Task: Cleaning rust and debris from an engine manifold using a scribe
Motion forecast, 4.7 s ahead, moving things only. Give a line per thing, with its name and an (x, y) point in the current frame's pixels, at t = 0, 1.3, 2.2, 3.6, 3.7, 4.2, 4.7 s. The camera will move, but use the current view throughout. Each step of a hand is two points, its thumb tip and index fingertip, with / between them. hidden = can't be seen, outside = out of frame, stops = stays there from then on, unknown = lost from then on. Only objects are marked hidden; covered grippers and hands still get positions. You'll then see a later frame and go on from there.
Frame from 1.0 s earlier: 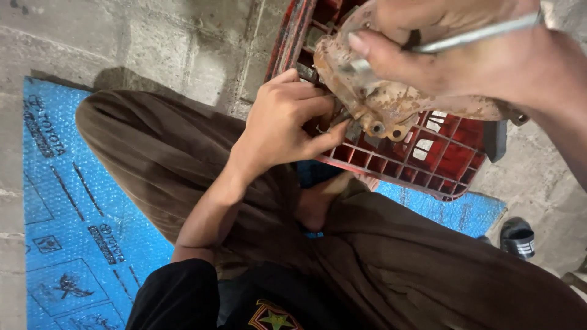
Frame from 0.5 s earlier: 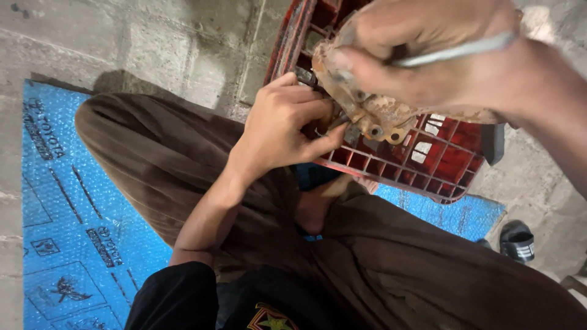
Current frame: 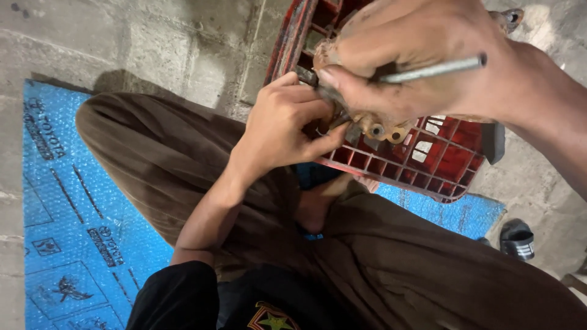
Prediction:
silver metal scribe: (408, 75) (407, 77) (381, 77) (383, 80) (399, 68) (389, 80) (400, 72)
right hand: (334, 68)/(410, 88) (330, 73)/(390, 94) (330, 71)/(381, 84) (328, 69)/(378, 88) (337, 73)/(396, 83) (332, 76)/(388, 88) (334, 68)/(392, 84)

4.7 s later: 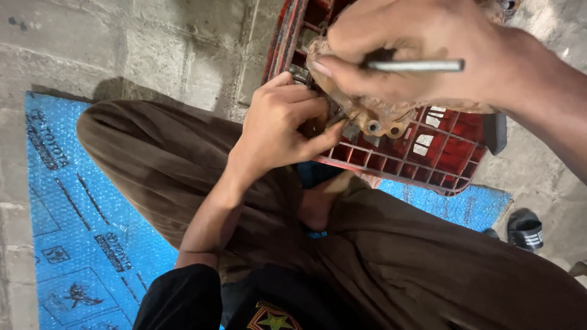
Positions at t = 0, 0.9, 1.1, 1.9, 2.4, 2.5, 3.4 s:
silver metal scribe: (393, 66) (444, 48) (428, 53) (359, 43) (390, 42) (375, 57) (393, 67)
right hand: (326, 65)/(385, 79) (363, 62)/(442, 70) (352, 53)/(422, 68) (304, 40)/(355, 61) (315, 33)/(383, 53) (319, 62)/(370, 69) (338, 97)/(386, 96)

